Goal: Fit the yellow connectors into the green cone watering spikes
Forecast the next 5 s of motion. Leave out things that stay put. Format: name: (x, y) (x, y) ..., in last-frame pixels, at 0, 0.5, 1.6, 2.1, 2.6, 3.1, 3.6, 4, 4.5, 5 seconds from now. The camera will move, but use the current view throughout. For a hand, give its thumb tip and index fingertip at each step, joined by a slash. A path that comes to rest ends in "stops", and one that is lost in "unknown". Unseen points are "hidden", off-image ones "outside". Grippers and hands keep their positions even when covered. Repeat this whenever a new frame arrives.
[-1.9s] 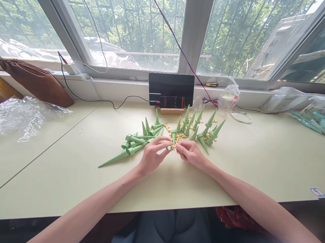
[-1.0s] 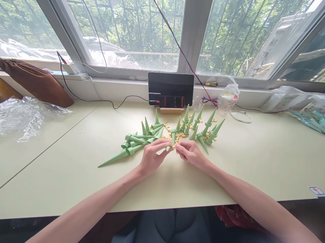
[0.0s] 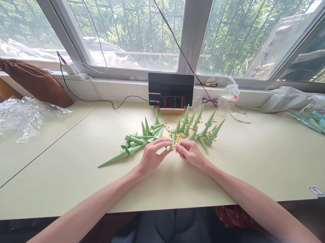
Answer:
green cone watering spike: (168, 148) (168, 146) (180, 143) (203, 124) (199, 125) stops
yellow connector: (174, 146) (174, 146) (181, 150) hidden hidden hidden hidden hidden hidden hidden
left hand: (172, 149)/(175, 146) (172, 149)/(175, 145) (171, 147)/(174, 146) (172, 146)/(174, 150) (172, 147)/(174, 151) (173, 147)/(174, 151) (173, 147)/(175, 151) (173, 148)/(175, 152) (175, 154)/(175, 161) (171, 148)/(172, 154)
right hand: (176, 145)/(179, 154) (176, 143)/(180, 154) (185, 142)/(185, 145) (210, 123)/(207, 124) (203, 122)/(202, 124) (203, 122)/(202, 127) (201, 122)/(201, 126) (203, 121)/(203, 127) (200, 123)/(201, 122) (190, 134)/(190, 132)

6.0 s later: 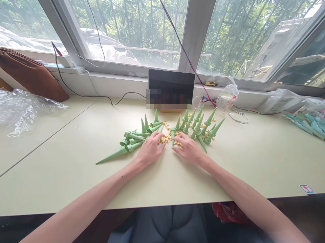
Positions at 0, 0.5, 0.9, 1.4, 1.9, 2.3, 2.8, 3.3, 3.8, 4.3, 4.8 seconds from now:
green cone watering spike: (159, 130) (159, 132) (159, 135) (159, 143) (160, 148) (161, 148) (161, 148) (162, 147) (162, 145) stops
left hand: (164, 143)/(166, 138) (162, 142)/(164, 135) (162, 144)/(163, 137) (166, 147)/(163, 144) (165, 148)/(163, 148) (166, 148)/(164, 150) (167, 147)/(163, 150) (166, 146)/(163, 149) (166, 143)/(163, 148) (164, 140)/(162, 145) (165, 141)/(163, 146)
right hand: (174, 148)/(171, 140) (175, 149)/(171, 142) (175, 148)/(171, 143) (175, 147)/(172, 144) (173, 144)/(169, 140) (171, 142)/(165, 142) (170, 145)/(169, 147) (174, 142)/(173, 144) (173, 143)/(174, 144) (173, 146)/(173, 145) (172, 146)/(173, 147)

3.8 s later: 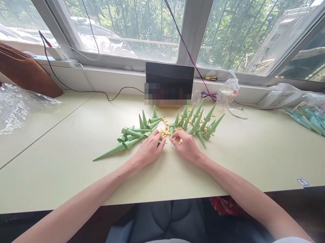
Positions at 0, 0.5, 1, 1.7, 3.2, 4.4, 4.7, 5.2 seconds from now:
green cone watering spike: (159, 142) (157, 140) (158, 141) (160, 142) (164, 130) (168, 130) stops
yellow connector: (170, 138) (169, 141) (170, 141) (167, 142) (176, 132) (176, 133) (174, 136) (172, 139)
left hand: (164, 139)/(162, 145) (163, 136)/(161, 142) (163, 138)/(161, 142) (166, 138)/(165, 143) (168, 138)/(171, 135) (169, 138)/(170, 133) (171, 141)/(170, 136) (171, 142)/(170, 136)
right hand: (172, 139)/(173, 140) (171, 142)/(172, 142) (171, 142)/(172, 143) (168, 143)/(167, 144) (178, 133)/(179, 136) (178, 132)/(179, 136) (176, 135)/(177, 139) (174, 137)/(177, 142)

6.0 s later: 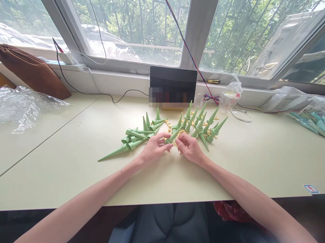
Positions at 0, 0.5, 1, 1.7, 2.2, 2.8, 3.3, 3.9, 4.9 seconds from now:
green cone watering spike: (173, 136) (173, 137) (173, 137) (173, 140) (172, 143) stops
left hand: (176, 145)/(176, 140) (175, 145)/(176, 138) (176, 146)/(177, 139) (175, 147)/(175, 139) (172, 149)/(176, 145) (173, 149)/(175, 149) (178, 151)/(177, 141) (178, 149)/(177, 140) (177, 150)/(174, 145)
right hand: (176, 141)/(180, 145) (176, 141)/(179, 147) (176, 141)/(179, 147) (175, 144)/(178, 150) (175, 145)/(180, 154) (174, 146)/(175, 142) stops

